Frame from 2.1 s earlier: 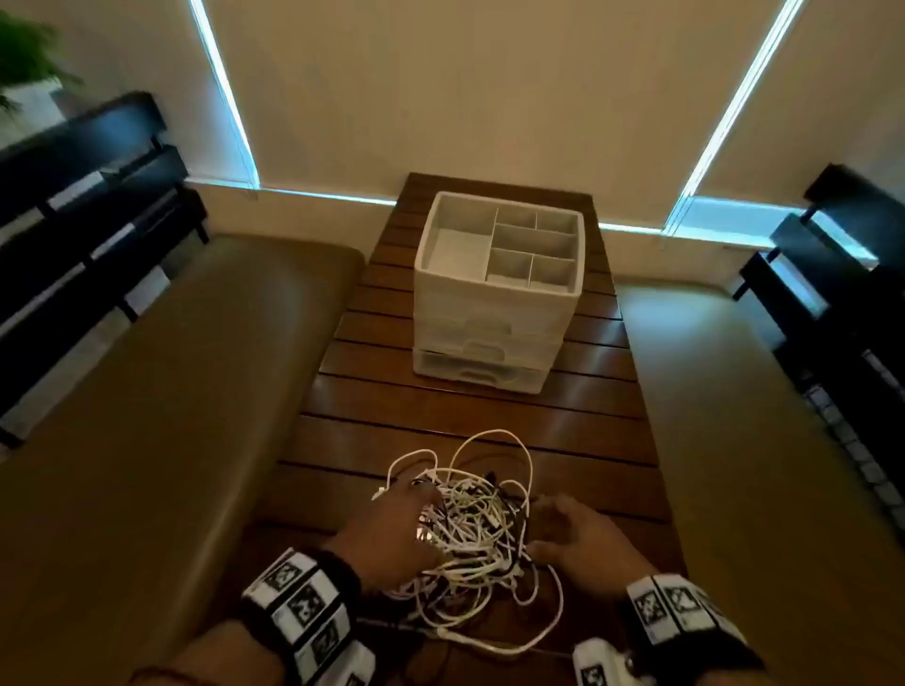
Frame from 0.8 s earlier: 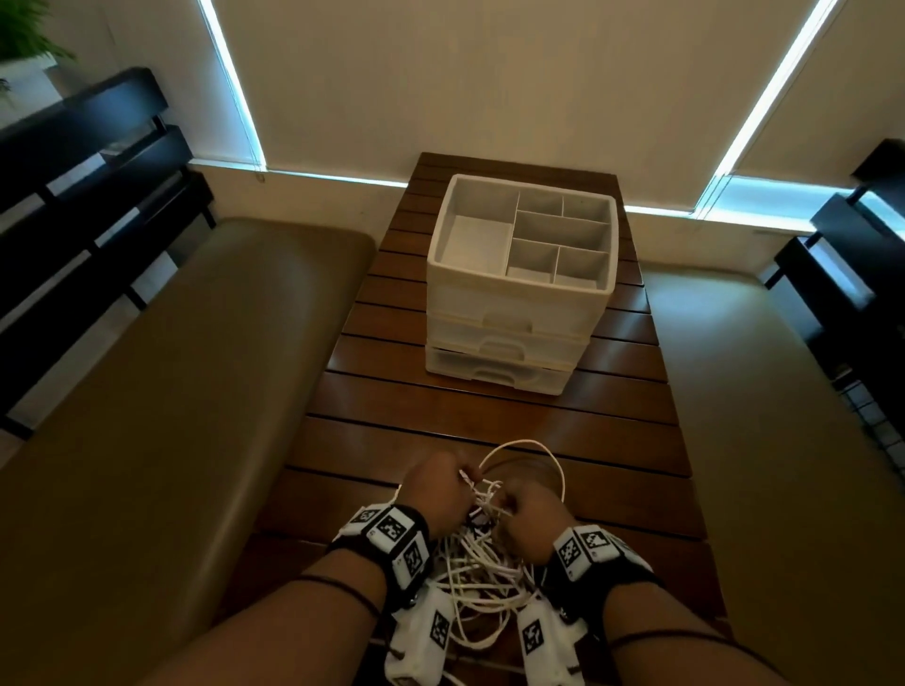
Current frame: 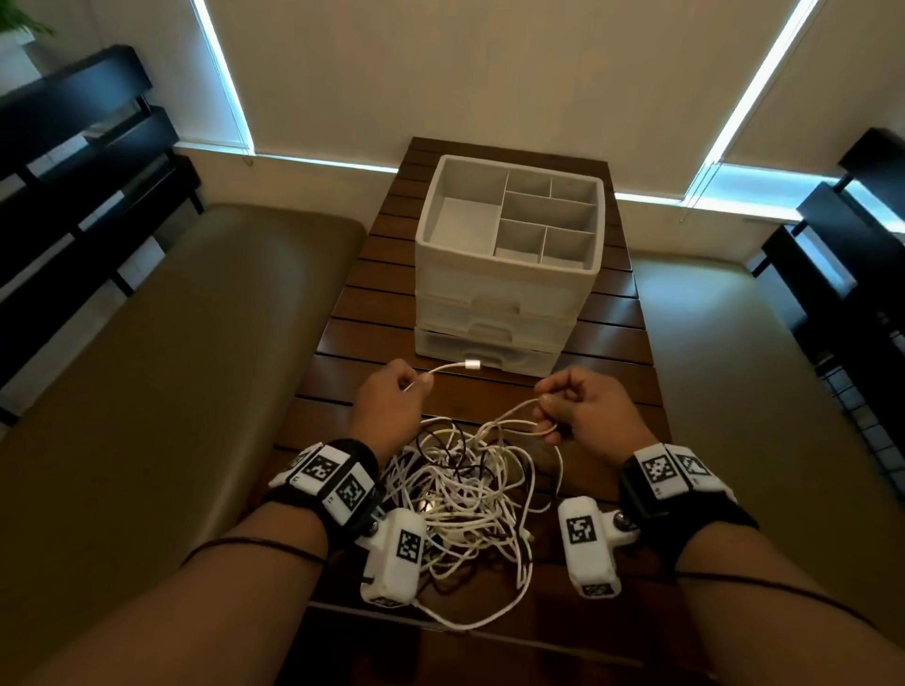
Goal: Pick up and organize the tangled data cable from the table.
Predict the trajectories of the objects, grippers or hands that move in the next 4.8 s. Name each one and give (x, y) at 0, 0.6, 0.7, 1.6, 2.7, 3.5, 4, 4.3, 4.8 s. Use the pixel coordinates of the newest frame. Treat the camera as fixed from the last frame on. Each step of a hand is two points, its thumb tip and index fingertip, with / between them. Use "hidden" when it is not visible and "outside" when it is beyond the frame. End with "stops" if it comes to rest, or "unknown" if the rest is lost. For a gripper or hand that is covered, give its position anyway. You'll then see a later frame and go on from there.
tangled bundle of white and black data cables: (464, 492) (464, 496) (465, 490) (479, 432) (488, 456) (485, 426) (473, 433) (475, 430) (472, 459)
left hand: (427, 371)/(425, 385) (401, 271)/(418, 276) (402, 262)/(418, 272) (500, 343)/(477, 373) (429, 280)/(428, 310) (466, 316)/(458, 302) (462, 330)/(447, 358) (480, 295)/(473, 325) (408, 309)/(393, 332)
right hand: (545, 400)/(539, 392) (481, 505)/(482, 493) (492, 458)/(489, 464) (479, 344)/(468, 344) (512, 425)/(517, 440) (488, 359)/(488, 369) (486, 384)/(491, 385) (507, 429)/(500, 405) (506, 402)/(507, 408)

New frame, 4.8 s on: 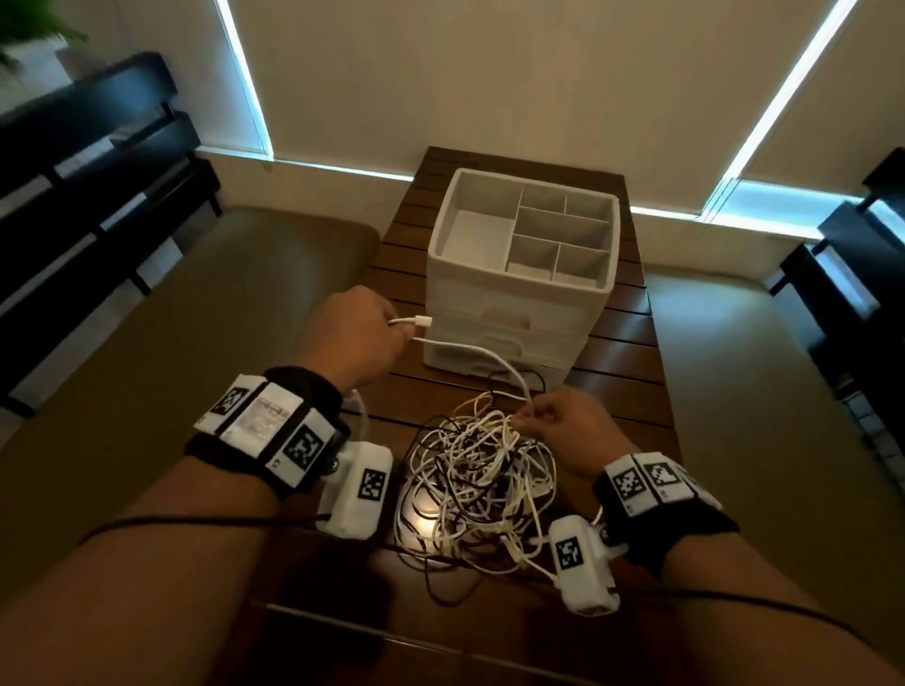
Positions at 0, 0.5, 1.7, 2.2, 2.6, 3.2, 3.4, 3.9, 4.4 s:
tangled bundle of white and black data cables: (477, 478) (483, 484) (496, 500) (483, 503) (481, 479) (472, 481) (471, 485) (481, 477) (479, 484)
left hand: (418, 325)/(401, 347) (373, 339)/(358, 374) (515, 418)/(524, 435) (478, 401)/(499, 423) (376, 299)/(385, 328) (414, 341)/(402, 350) (455, 359)/(448, 346) (466, 318)/(445, 344) (493, 358)/(467, 376)
right hand: (514, 420)/(514, 426) (537, 648)/(515, 667) (514, 435)/(525, 417) (469, 478)/(470, 467) (516, 468)/(530, 492) (509, 439)/(514, 457) (491, 428)/(496, 448) (521, 461)/(522, 467) (486, 402)/(481, 412)

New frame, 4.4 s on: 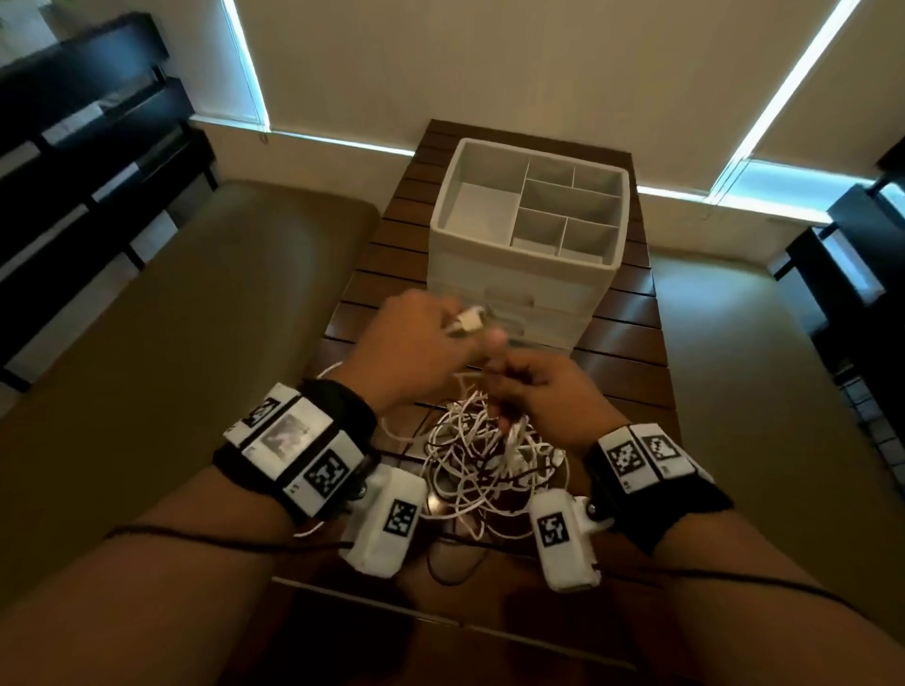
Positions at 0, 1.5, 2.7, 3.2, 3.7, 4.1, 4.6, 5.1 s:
tangled bundle of white and black data cables: (481, 460) (503, 467) (502, 464) (491, 473) (484, 459) (489, 439) (503, 437) (494, 450)
left hand: (497, 333)/(471, 351) (434, 318)/(423, 347) (500, 376)/(505, 399) (486, 340)/(503, 371) (458, 347)/(437, 350) (495, 328)/(495, 353) (447, 300)/(440, 315) (440, 334)/(439, 345)
right hand: (489, 378)/(484, 389) (556, 592)/(512, 580) (542, 388)/(538, 384) (482, 410)/(484, 410) (503, 395)/(508, 404) (513, 391)/(514, 398) (498, 381)/(502, 394) (507, 390)/(504, 399)

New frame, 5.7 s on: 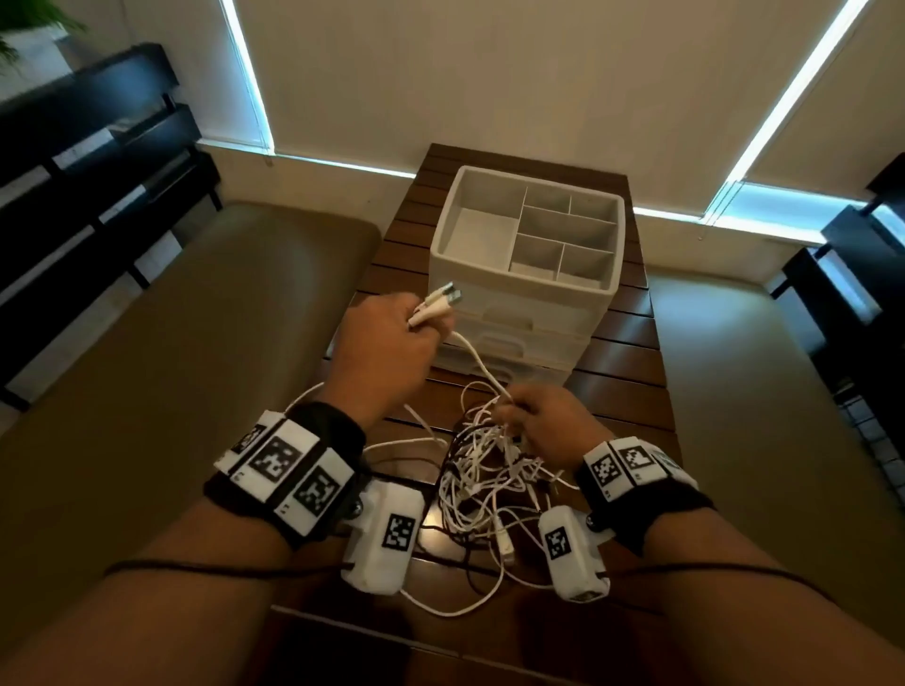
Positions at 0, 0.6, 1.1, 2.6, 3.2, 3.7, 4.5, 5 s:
tangled bundle of white and black data cables: (489, 470) (489, 478) (489, 472) (478, 499) (500, 482) (491, 481) (489, 476) (477, 496)
left hand: (443, 313)/(435, 335) (441, 337)/(429, 351) (500, 373)/(475, 378) (481, 357)/(458, 366) (466, 486)/(441, 514) (482, 398)/(475, 431) (495, 377)/(506, 397) (460, 356)/(471, 386)
right hand: (496, 408)/(496, 422) (501, 420)/(503, 433) (487, 393)/(473, 396) (503, 451)/(498, 442) (566, 389)/(560, 380) (564, 452)/(565, 455) (493, 408)/(516, 379) (470, 444)/(475, 441)

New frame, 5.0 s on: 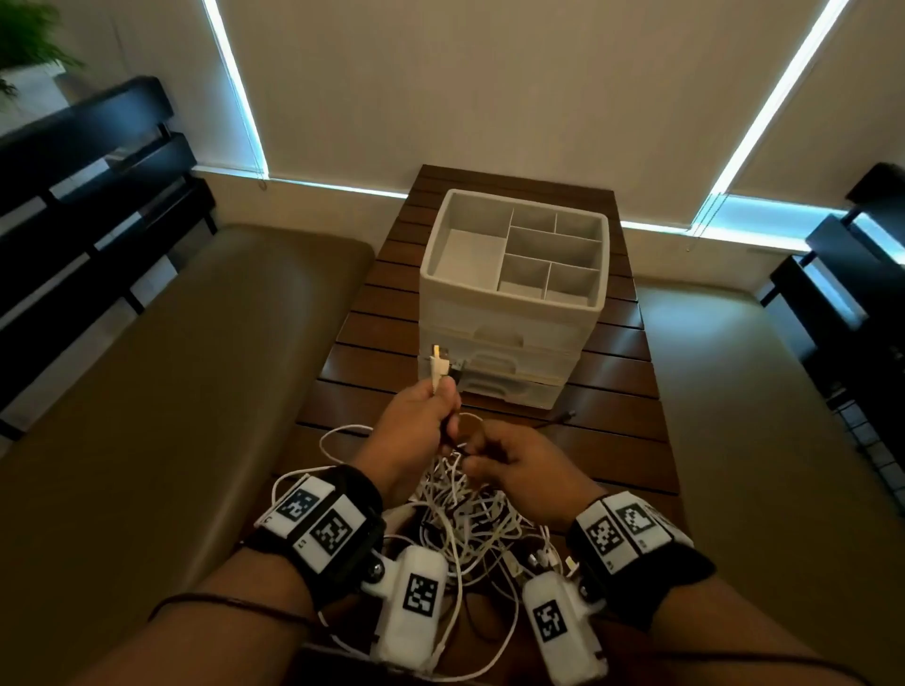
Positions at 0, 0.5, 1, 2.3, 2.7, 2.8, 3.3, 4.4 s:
tangled bundle of white and black data cables: (470, 516) (475, 514) (466, 509) (477, 497) (489, 502) (491, 507) (472, 526) (494, 511)
left hand: (449, 376)/(460, 405) (376, 311)/(381, 337) (394, 283)/(389, 334) (461, 388)/(460, 407) (489, 377)/(486, 416) (480, 369)/(481, 405) (463, 356)/(449, 391) (414, 380)/(411, 393)
right hand: (461, 463)/(466, 461) (503, 452)/(512, 469) (463, 558)/(454, 555) (498, 402)/(495, 400) (493, 391)/(498, 375) (478, 399)/(487, 390) (458, 468)/(466, 488) (492, 438)/(495, 443)

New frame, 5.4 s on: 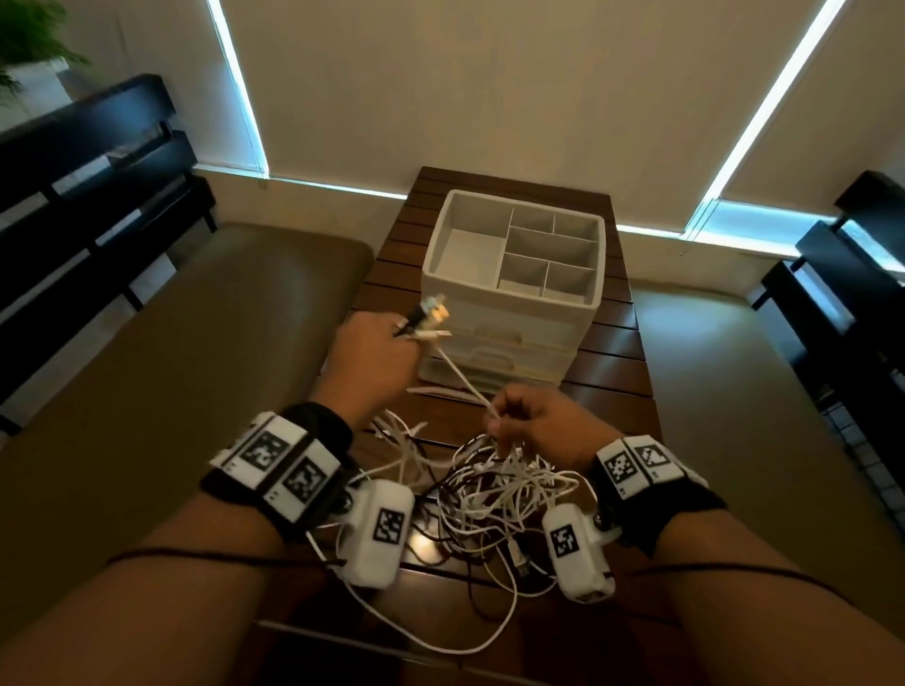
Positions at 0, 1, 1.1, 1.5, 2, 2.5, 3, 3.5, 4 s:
tangled bundle of white and black data cables: (488, 495) (495, 494) (489, 496) (480, 492) (482, 490) (478, 473) (484, 472) (469, 490) (472, 477)
left hand: (421, 338)/(418, 359) (421, 358)/(416, 370) (430, 362)/(421, 371) (342, 301)/(335, 322) (423, 437)/(401, 433) (445, 396)/(431, 404) (493, 398)/(501, 399) (477, 369)/(489, 398) (404, 305)/(410, 346)
right hand: (491, 424)/(491, 425) (478, 424)/(479, 376) (454, 412)/(450, 386) (501, 433)/(493, 419) (516, 559)/(534, 546) (530, 487)/(528, 492) (517, 393)/(514, 387) (469, 467)/(477, 431) (509, 454)/(514, 458)

